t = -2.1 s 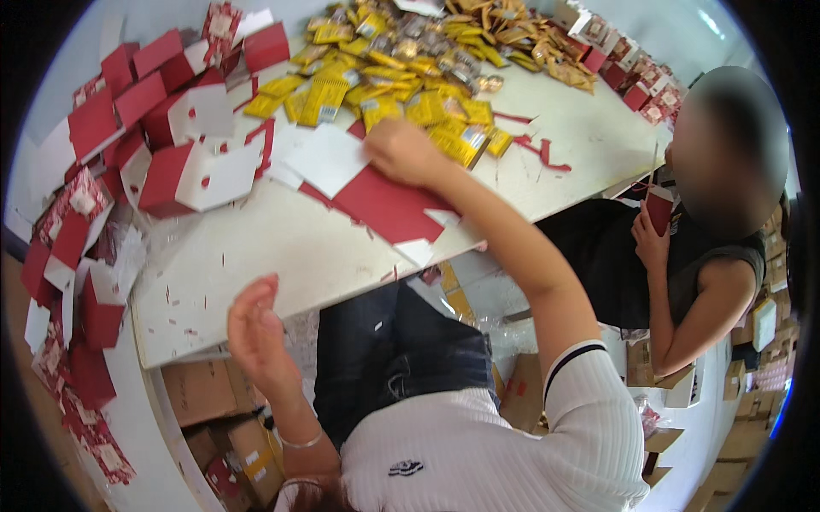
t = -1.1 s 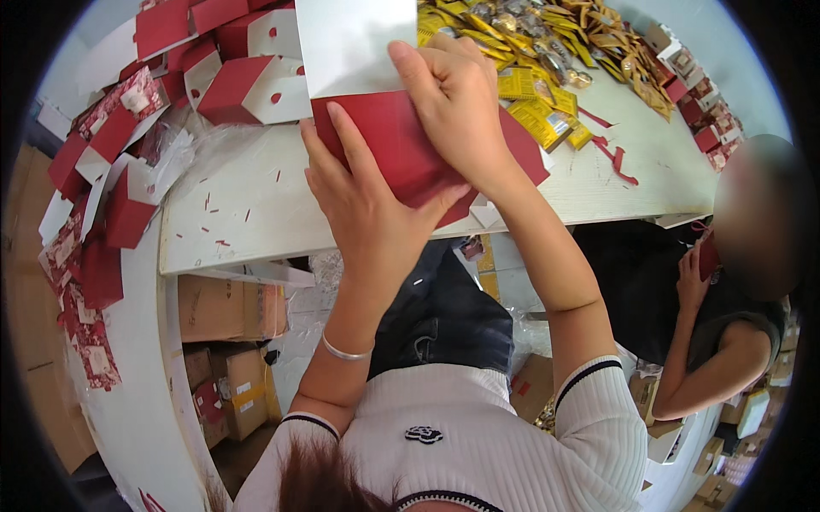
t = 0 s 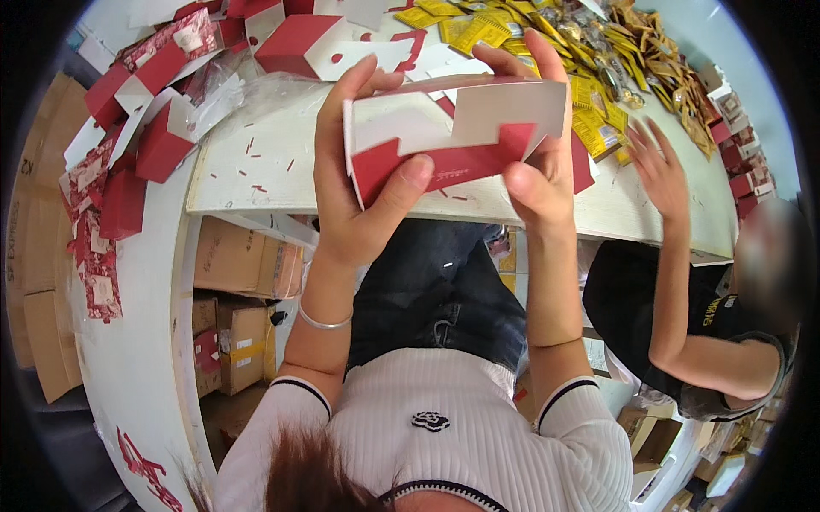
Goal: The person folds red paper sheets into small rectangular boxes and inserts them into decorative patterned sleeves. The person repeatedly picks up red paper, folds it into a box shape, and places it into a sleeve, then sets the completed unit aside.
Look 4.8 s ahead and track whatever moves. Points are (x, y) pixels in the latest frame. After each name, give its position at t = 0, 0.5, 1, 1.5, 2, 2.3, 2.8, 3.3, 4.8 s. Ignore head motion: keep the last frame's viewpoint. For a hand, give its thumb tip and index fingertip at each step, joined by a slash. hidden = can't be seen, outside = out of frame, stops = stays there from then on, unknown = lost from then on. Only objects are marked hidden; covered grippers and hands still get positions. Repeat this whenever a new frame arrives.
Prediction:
red floral paper gift box: (451, 138) (433, 153) (418, 153) (407, 150) (411, 146) (433, 130) (414, 194) (413, 177) (404, 155)
left hand: (435, 165)/(364, 59) (382, 169)/(357, 79) (382, 172)/(397, 161) (387, 153)/(378, 112) (397, 199)/(381, 184) (253, 162)/(322, 132) (378, 236)/(399, 192) (407, 225)/(417, 197) (413, 303)/(406, 271)
right hand: (476, 171)/(520, 39) (486, 156)/(494, 79) (461, 147)/(457, 130) (436, 143)/(436, 109) (488, 127)/(466, 103) (456, 224)/(486, 117) (463, 211)/(431, 185) (474, 94)/(467, 56) (468, 172)/(446, 166)

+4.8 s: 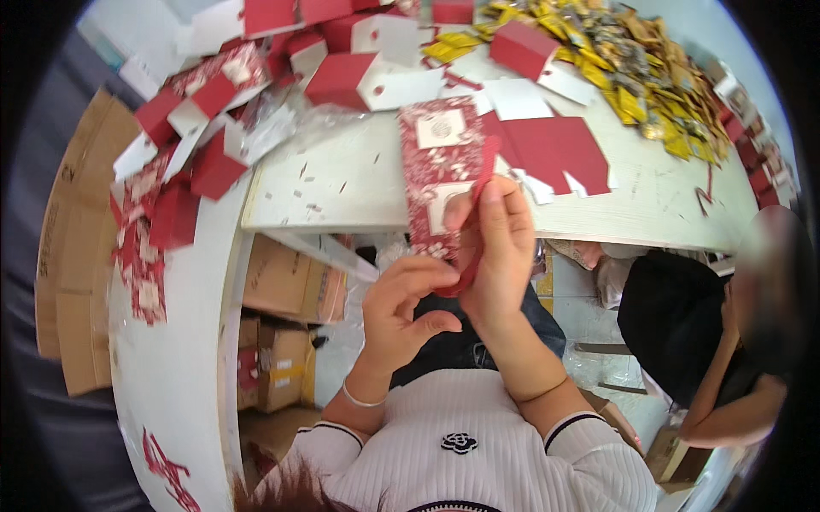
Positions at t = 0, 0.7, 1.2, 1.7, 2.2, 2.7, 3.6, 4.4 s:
red floral paper gift box: (442, 173) (442, 173) (442, 173) (442, 173) (442, 173) (442, 173) (451, 179) (452, 188)
red ribbon strip: (477, 218) (467, 239) (456, 273) (458, 260) (453, 246) (457, 250) (464, 158) (467, 165)
left hand: (456, 302)/(451, 272) (431, 242)/(424, 230) (440, 263)/(443, 239) (449, 266)/(445, 240) (441, 250)/(435, 230) (445, 259)/(439, 240) (447, 200)/(451, 189) (404, 196)/(434, 178)
right hand: (498, 185)/(480, 182) (498, 248)/(477, 232) (477, 272)/(473, 258) (475, 258)/(471, 244) (464, 255)/(463, 236) (469, 253)/(462, 233) (466, 159)/(457, 151) (465, 174)/(457, 172)

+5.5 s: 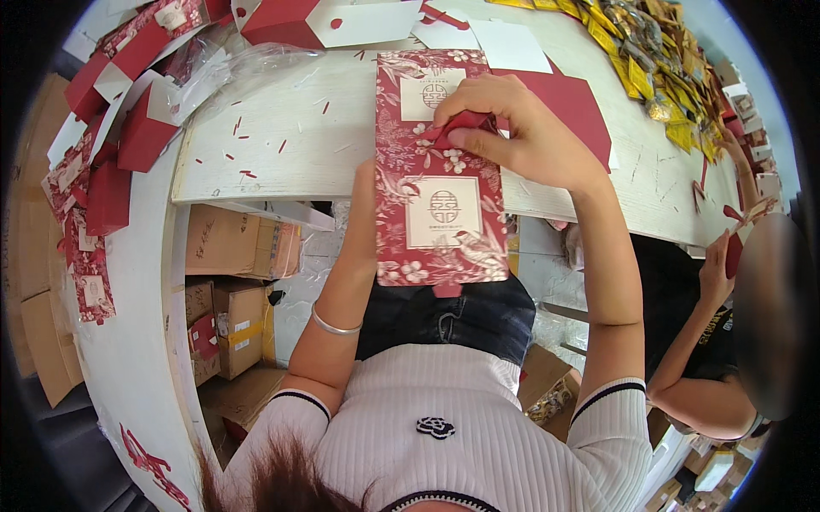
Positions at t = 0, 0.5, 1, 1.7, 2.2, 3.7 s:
red ribbon strip: (461, 127) (475, 131) (457, 139) (461, 137) (452, 140) (485, 117)
left hand: (424, 161)/(439, 152) (427, 159)/(436, 148) (432, 159)/(441, 150) (431, 159)/(434, 141) (429, 156)/(438, 141) (378, 130)/(434, 126)
right hand: (455, 138)/(452, 122) (464, 141)/(453, 133) (467, 140)/(462, 132) (460, 139)/(454, 126) (465, 129)/(460, 122) (484, 131)/(468, 109)

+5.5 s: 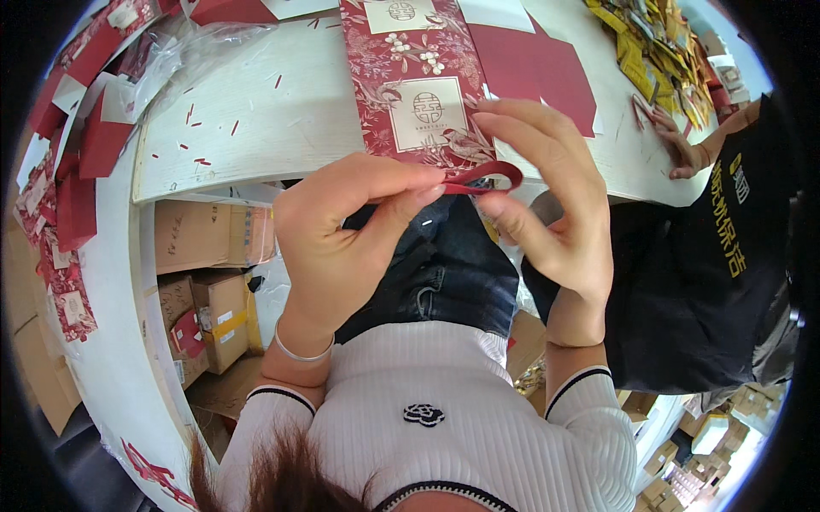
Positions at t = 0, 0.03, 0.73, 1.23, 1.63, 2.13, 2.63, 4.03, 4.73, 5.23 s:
red floral paper gift box: (416, 79) (416, 79) (411, 81) (408, 96) (411, 111) (408, 120) (418, 143) outside outside outside
red floral paper gift box: (532, 67) (532, 67) (532, 67) (532, 67) (532, 67) (532, 67) (532, 67) (532, 67) (521, 122) (430, 123)
red ribbon strip: (482, 178) (484, 180) (441, 51) (453, 74) (454, 76) (450, 65) (422, 70) hidden hidden hidden
left hand: (427, 192)/(426, 169) (428, 189)/(427, 165) (383, 103)/(391, 111) (397, 117)/(404, 103) (344, 114)/(388, 104) (386, 113)/(400, 103) (339, 131)/(341, 123) (195, 131)/(244, 111) (431, 167)/(426, 124) (365, 154)/(317, 79)
right hand: (489, 184)/(487, 138) (484, 184)/(482, 138) (439, 53)/(437, 43) (438, 73)/(431, 58) (429, 83)/(422, 72) (440, 80)/(429, 44) (427, 80)/(420, 41) outside (501, 217)/(485, 170) (413, 121)/(430, 78)

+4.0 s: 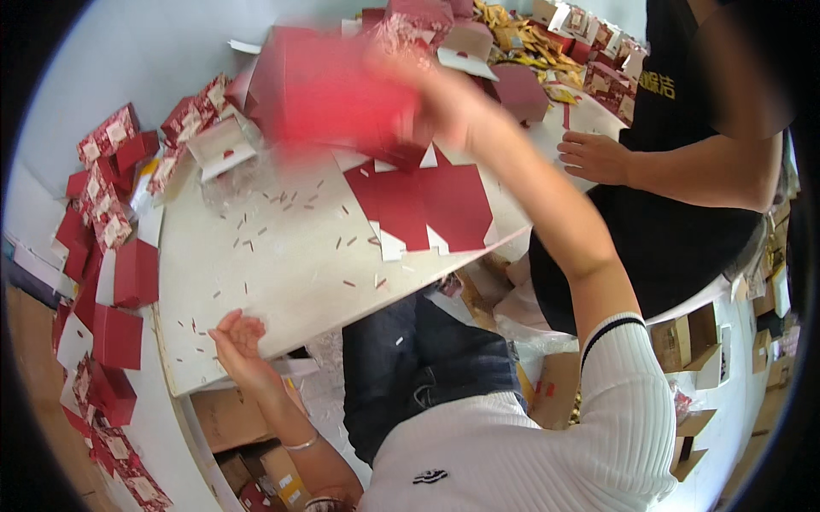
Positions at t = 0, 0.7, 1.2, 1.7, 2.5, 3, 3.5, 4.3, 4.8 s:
red floral paper gift box: (333, 96) (352, 111) stops
red floral paper gift box: (420, 202) (400, 252) (339, 292) (349, 304) (311, 316) (289, 270) (284, 299) (277, 291) (290, 292)
left hand: (207, 334)/(235, 311) (363, 310)/(349, 282) (323, 319)/(271, 281) (350, 328)/(283, 289) (207, 306)/(259, 260) (285, 286)/(209, 248) (274, 299)/(214, 249) (287, 292)/(239, 257) (301, 321)/(294, 313)
right hand: (383, 51)/(364, 67) (446, 310)/(413, 285) (341, 284)/(339, 247) (312, 257)/(318, 241) (379, 305)/(331, 257) (333, 250)/(329, 163) (362, 257)/(317, 192) (320, 261)/(290, 244) (343, 207)/(328, 181)

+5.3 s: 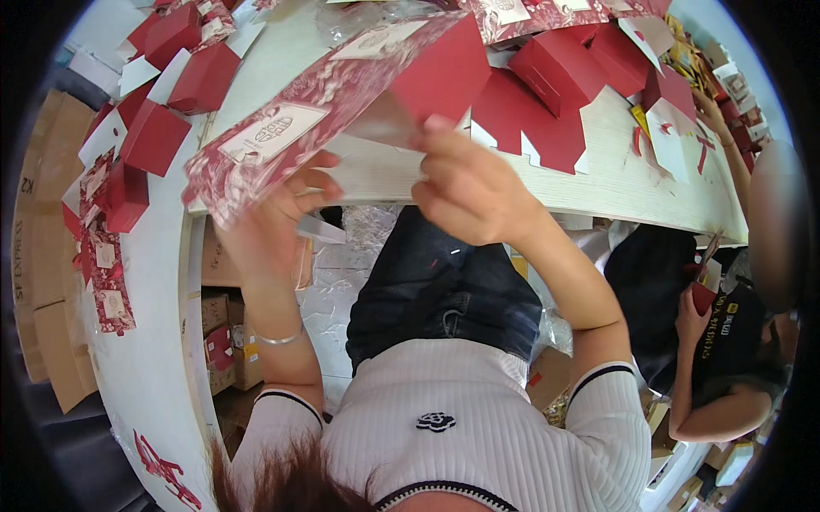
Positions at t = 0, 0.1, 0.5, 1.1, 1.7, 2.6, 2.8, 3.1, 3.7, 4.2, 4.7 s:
red floral paper gift box: (352, 109) (359, 107) (402, 142) (436, 158) (430, 142) (418, 108) stops
red ribbon strip: hidden hidden hidden hidden hidden (631, 102) (538, 114) (498, 138) (489, 127) (483, 119) (492, 137)
left hand: (200, 165)/(296, 137) (229, 155)/(329, 142) (404, 240)/(419, 226) (430, 185)/(444, 185) (406, 175)/(405, 152) (329, 106)/(377, 127) (447, 57)/(539, 176) (475, 110)/(482, 104) (474, 120)/(488, 101) (481, 117)/(479, 91) (459, 134)/(442, 123)
right hand: (428, 184)/(420, 183) (444, 210)/(434, 210) (422, 126)/(419, 111) (447, 169)/(440, 150) (446, 165)/(439, 140) (672, 136)/(658, 133) (591, 125)/(579, 130) (574, 183)/(585, 193) (501, 133)/(509, 115) (496, 130)/(500, 112) (476, 140)/(472, 119)

